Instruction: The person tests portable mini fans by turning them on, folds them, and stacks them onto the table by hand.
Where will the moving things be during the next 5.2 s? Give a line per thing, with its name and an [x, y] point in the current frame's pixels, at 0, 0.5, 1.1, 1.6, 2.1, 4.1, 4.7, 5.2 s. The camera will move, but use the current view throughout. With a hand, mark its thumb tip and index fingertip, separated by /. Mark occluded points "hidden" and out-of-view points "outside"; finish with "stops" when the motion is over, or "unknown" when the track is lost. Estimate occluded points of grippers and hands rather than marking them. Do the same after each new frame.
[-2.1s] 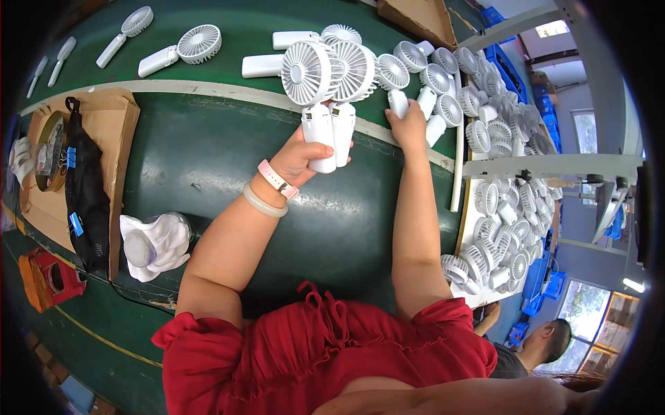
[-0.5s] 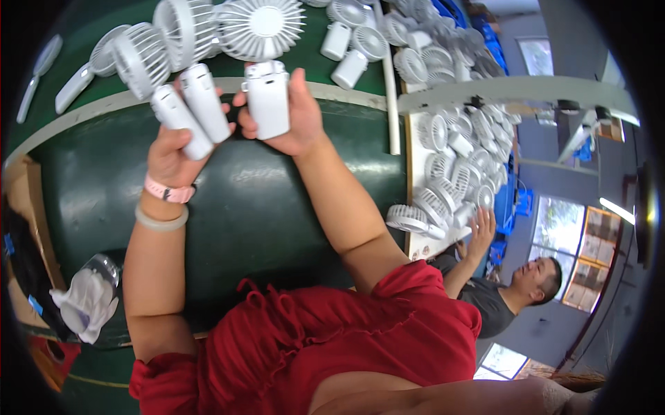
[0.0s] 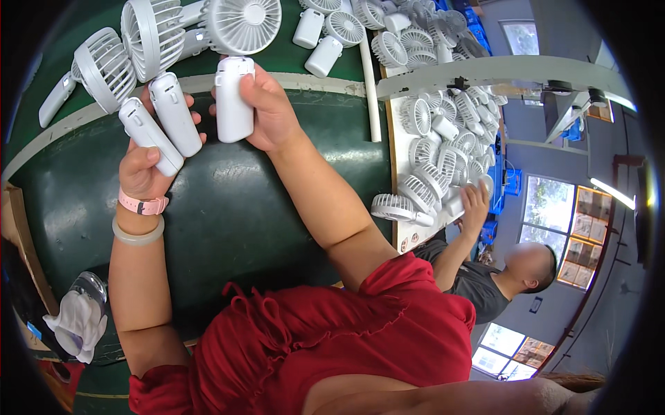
pair of white mini fans: [143, 88] [150, 85] [142, 83] [136, 104] [142, 102] [110, 116] [113, 146] [118, 153]
white mini fan: [238, 58] [227, 68] [225, 70] [228, 70] [213, 74] [186, 92] [213, 92] [213, 94]
left hand: [152, 154]/[166, 83] [145, 143]/[169, 83] [141, 128]/[161, 87] [171, 142]/[171, 90] [157, 140]/[167, 92] [91, 179]/[144, 81] [108, 191]/[140, 121] [111, 194]/[142, 125]
right hand: [250, 71]/[226, 62] [217, 92]/[219, 69] [217, 96]/[217, 73] [216, 95]/[219, 70] [208, 100]/[205, 73] [180, 152]/[171, 120] [254, 97]/[197, 100] [245, 98]/[201, 107]

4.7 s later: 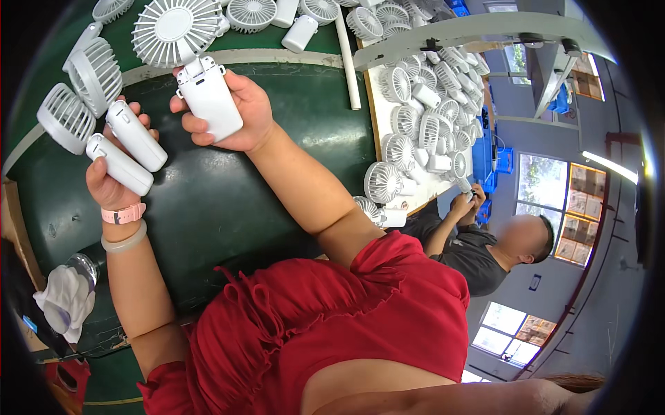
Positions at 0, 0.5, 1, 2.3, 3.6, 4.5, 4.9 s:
pair of white mini fans: [102, 122] [106, 128] [114, 129] [216, 55] [305, 120] hidden hidden
white mini fan: [193, 64] [193, 67] [190, 76] [267, 47] [340, 98] [501, 97] hidden
white mini fan: hidden hidden hidden hidden [137, 156] [149, 134] [186, 80]
white mini fan: hidden hidden hidden hidden [90, 152] [84, 175] [84, 175]
left hand: [96, 161]/[127, 100] [99, 164]/[129, 104] [120, 166]/[131, 106] [188, 94]/[172, 58] [134, 199]/[104, 189] [139, 179]/[167, 150] [173, 125]/[201, 90]
right hand: [231, 65]/[179, 72] [223, 69]/[183, 79] [186, 104]/[188, 71] [256, 99]/[209, 62] [324, 193]/[282, 143] [487, 97]/[484, 97] [489, 108]/[488, 106]

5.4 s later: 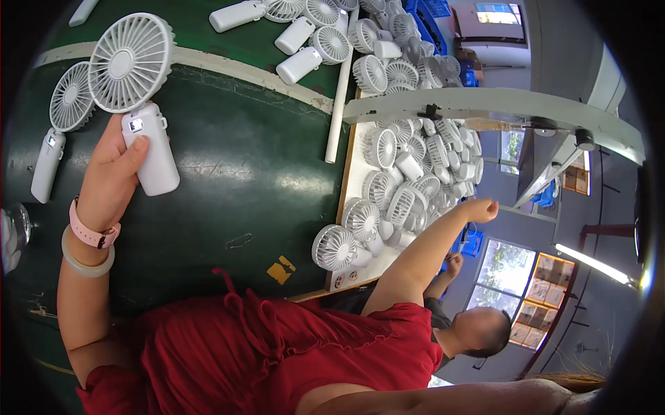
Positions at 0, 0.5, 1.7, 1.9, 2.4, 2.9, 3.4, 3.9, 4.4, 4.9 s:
white mini fan: [138, 104] [112, 85] [136, 61] [135, 61] [123, 57] [120, 53] [129, 69] [131, 71] [126, 63] [103, 65]
white mini fan: hidden hidden [219, 66] [233, 86] [222, 36] [209, 57] [206, 60] [201, 63] [194, 54] [138, 49]
left hand: [145, 137]/[154, 102] [117, 107]/[122, 81] [138, 82]/[149, 57] [137, 81]/[148, 57] [127, 79]/[142, 56] [126, 88]/[148, 64] [138, 118]/[157, 87] [139, 122]/[159, 84] [127, 109]/[161, 67] [93, 116]/[146, 62]
right hand: [490, 199]/[495, 202] [537, 220]/[543, 214] [255, 90]/[245, 68] [245, 121]/[254, 99] [247, 55]/[206, 39] [200, 78]/[202, 60] [193, 83]/[198, 64] [187, 86]/[196, 64] [177, 90]/[184, 61] [213, 19]/outside

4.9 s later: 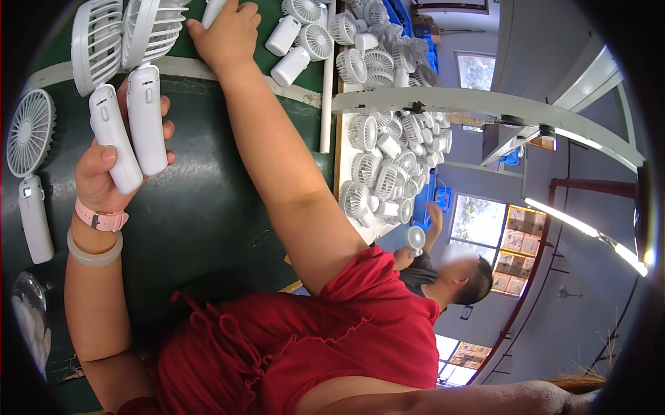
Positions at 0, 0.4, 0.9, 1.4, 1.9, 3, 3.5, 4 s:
white mini fan: [102, 89] [103, 93] [109, 94] [109, 94] [114, 94] [192, 59] [179, 66] [193, 73]
white mini fan: [144, 67] [148, 73] [153, 76] [152, 75] [156, 77] [230, 75] [218, 76] [219, 78]
white mini fan: [217, 6] [232, 35] [239, 53] [216, 75] [218, 75] [268, 95] [257, 87] [260, 95]
left hand: [109, 152]/[148, 79] [115, 162]/[155, 75] [124, 161]/[157, 79] [128, 156]/[151, 83] [133, 155]/[155, 86] [192, 163]/[164, 74] [194, 161]/[165, 79] [178, 153]/[172, 90]
right hand: [201, 22]/outside [253, 82]/[221, 54] [267, 71]/[219, 67] [205, 97]/[211, 72] [202, 100]/[211, 69] [292, 115]/[203, 81] [283, 99]/[193, 80] [271, 106]/[210, 89]

